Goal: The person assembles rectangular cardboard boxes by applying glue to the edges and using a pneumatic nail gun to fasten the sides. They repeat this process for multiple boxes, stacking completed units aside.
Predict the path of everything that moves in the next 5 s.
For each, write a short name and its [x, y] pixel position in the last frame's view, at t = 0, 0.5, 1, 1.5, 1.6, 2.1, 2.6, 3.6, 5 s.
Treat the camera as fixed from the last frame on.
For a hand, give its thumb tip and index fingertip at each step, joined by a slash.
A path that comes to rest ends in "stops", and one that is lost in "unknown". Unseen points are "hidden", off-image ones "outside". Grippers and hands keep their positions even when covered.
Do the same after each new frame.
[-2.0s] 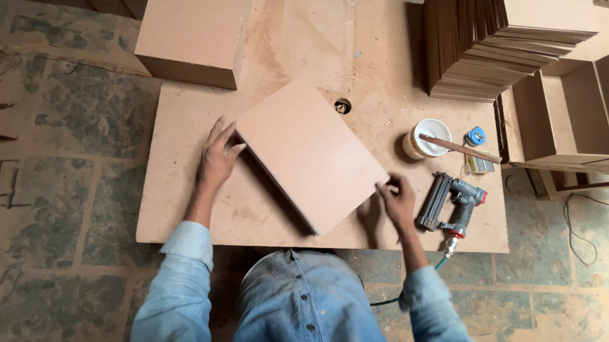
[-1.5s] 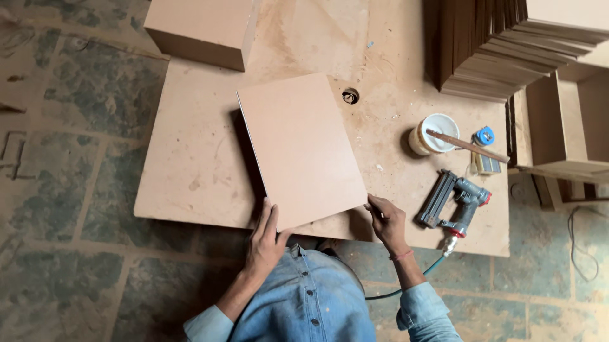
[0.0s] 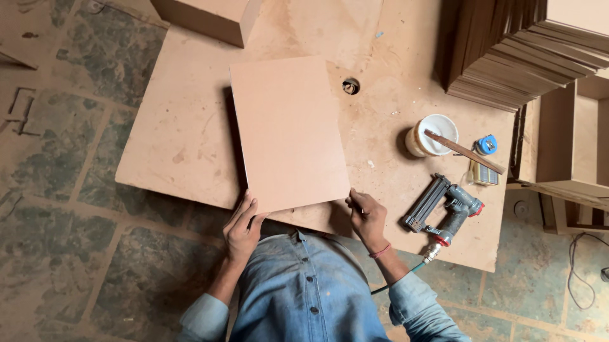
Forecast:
red and grey pneumatic nail gun: [446, 209] [446, 209] [446, 209] [446, 209] [446, 209] [444, 214] [385, 225] [364, 223] [332, 226]
right hand: [354, 201]/[350, 190] [357, 204]/[350, 191] [357, 200]/[350, 193] [371, 207]/[369, 193] [407, 208]/[415, 196] [450, 216]/[448, 216] [388, 217]/[393, 235] [361, 213]/[371, 234] [328, 221]/[342, 239]

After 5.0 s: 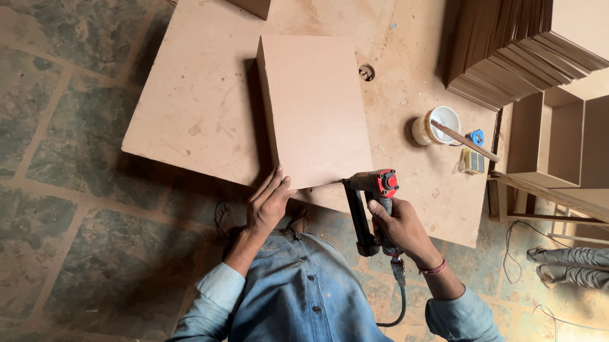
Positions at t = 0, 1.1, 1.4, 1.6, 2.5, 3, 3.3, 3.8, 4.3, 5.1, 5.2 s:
closed brown board box: [315, 112] [316, 111] [318, 111] [318, 111] [323, 119] [337, 133] [339, 133] [340, 132] [334, 132] [343, 131] [340, 132]
red and grey pneumatic nail gun: [373, 206] [338, 210] [324, 212] [322, 211] [314, 207] [434, 231] [429, 214] [426, 210] [432, 203] stops
left hand: [291, 189]/[286, 177] [275, 203]/[290, 180] [275, 206]/[293, 179] [275, 206]/[293, 180] [273, 74]/[274, 53] [278, 171]/[272, 158] [278, 167]/[275, 157] [335, 137]/[331, 106] [396, 123]/[395, 98] [302, 90]/[293, 70] [302, 92]/[293, 68]
right hand: [370, 201]/[378, 218] [338, 211]/[347, 226] [327, 214]/[335, 228] [327, 213]/[335, 227] [308, 215]/[315, 211] [443, 224]/[429, 246] [434, 207]/[422, 226] [427, 203]/[418, 222] [427, 201]/[424, 221] [434, 194]/[423, 213] [433, 196]/[421, 215]

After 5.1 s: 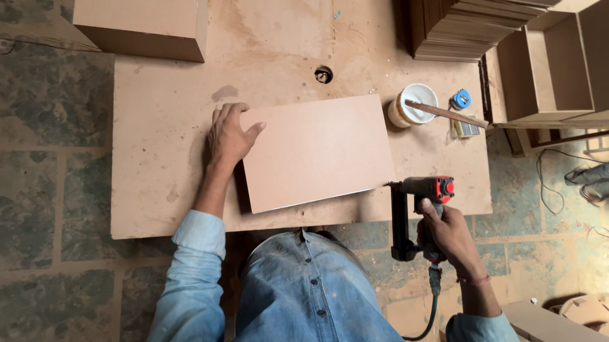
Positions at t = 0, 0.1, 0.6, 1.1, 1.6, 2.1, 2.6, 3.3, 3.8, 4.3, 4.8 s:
red and grey pneumatic nail gun: [420, 211] [419, 215] [419, 220] [420, 219] [407, 223] [386, 225] [360, 233] [341, 234] [305, 239] [305, 239] [318, 244]
left hand: [261, 127]/[246, 109] [262, 128]/[245, 108] [279, 218]/[253, 188] [278, 217]/[255, 189] [277, 217]/[259, 190] [278, 218]/[261, 193] [271, 216]/[265, 204] [269, 216]/[267, 207] [258, 226]/[271, 207] [258, 225]/[273, 205] [269, 134]/[272, 113]
right hand: [424, 200]/[419, 218] [423, 202]/[418, 221] [424, 206]/[417, 227] [424, 206]/[419, 227] [412, 213]/[415, 237] [387, 217]/[394, 238] [361, 227]/[368, 245] [338, 228]/[350, 248] [302, 234]/[317, 253] [304, 233]/[318, 252] [313, 240]/[325, 257]

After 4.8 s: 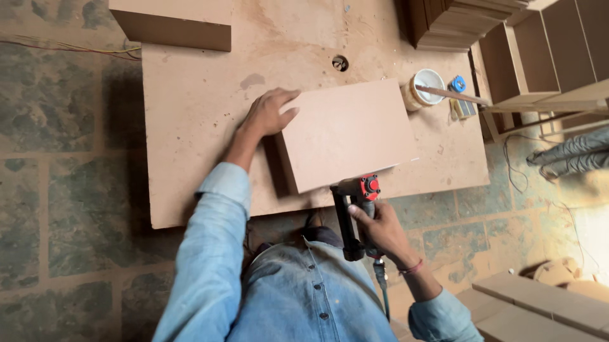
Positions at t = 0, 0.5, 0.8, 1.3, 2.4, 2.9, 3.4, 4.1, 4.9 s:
closed brown board box: [344, 135] [308, 137] [313, 132] [315, 132] [318, 130] [317, 127] [317, 125] [319, 121] [338, 140]
red and grey pneumatic nail gun: [357, 212] [422, 190] [418, 193] [417, 195] [395, 203] [364, 218] [364, 218] [345, 214] [442, 193]
left hand: [296, 113]/[298, 93] [312, 213]/[292, 192] [323, 205]/[303, 189] [325, 205]/[307, 188] [321, 206]/[312, 194] [313, 207]/[313, 193] [313, 206]/[313, 192] [278, 118]/[269, 90] [303, 192]/[291, 177]
right hand: [353, 207]/[363, 223] [412, 190]/[419, 202] [420, 186]/[426, 204] [415, 191]/[424, 208] [393, 202]/[404, 215] [364, 220]/[374, 228] [364, 220]/[375, 228] [346, 218]/[351, 216] [442, 185]/[446, 205]

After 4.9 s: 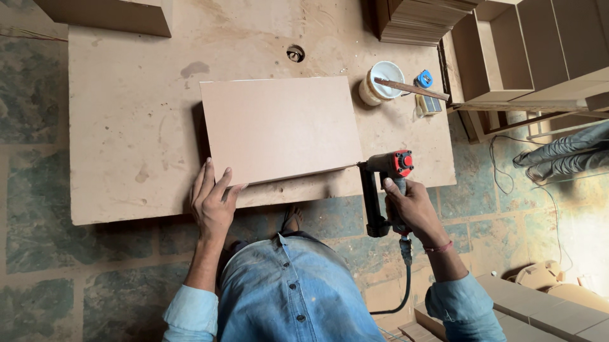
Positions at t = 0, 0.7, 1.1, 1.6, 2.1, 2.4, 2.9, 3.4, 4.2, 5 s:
closed brown board box: [281, 130] [279, 129] [271, 128] [263, 129] [254, 126] [247, 125] [247, 126] [246, 123] stops
red and grey pneumatic nail gun: [386, 187] [372, 188] [343, 189] [336, 192] [296, 195] [294, 196] [292, 196] [259, 198] [254, 200] [258, 197]
left hand: [243, 186]/[229, 170] [245, 185]/[230, 169] [244, 184]/[231, 169] [243, 184]/[231, 168] [241, 184]/[231, 169] [240, 183]/[231, 169] [240, 183]/[232, 169] [225, 188]/[232, 171] [220, 192]/[235, 170] [219, 191]/[235, 169]
right hand: [385, 178]/[392, 199] [372, 182]/[378, 202] [345, 184]/[356, 202] [339, 186]/[350, 205] [303, 191]/[316, 208] [301, 192]/[315, 210] [300, 192]/[316, 211] [272, 197]/[286, 212] [264, 198]/[282, 214] [270, 197]/[285, 212]

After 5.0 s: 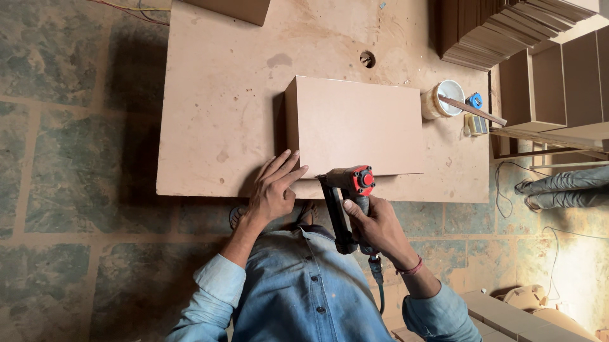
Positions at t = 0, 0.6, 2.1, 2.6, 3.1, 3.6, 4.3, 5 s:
closed brown board box: [356, 127] [357, 145] outside outside outside outside stops
red and grey pneumatic nail gun: [348, 202] [456, 189] [455, 132] stops
open rectangular box frame: [531, 87] [531, 87] [531, 87] [531, 81] [504, 72] [434, 88] [304, 117] [315, 118]
wooden glue stick: [472, 110] [472, 110] [472, 110] [472, 110] [472, 110] [472, 110] [459, 94] [444, 115]
left hand: [284, 187]/[305, 168] [304, 164]/[277, 141] outside outside outside [263, 31]/[249, 31] [230, 134]/[217, 111] [246, 131]/[233, 113]
right hand: [347, 202]/[357, 218] [477, 176]/[452, 185] [409, 143]/[409, 135] [494, 96]/[500, 104] [476, 88]/[481, 92] [448, 105]/[454, 96] [410, 107]/[410, 92] [420, 116]/[426, 110]

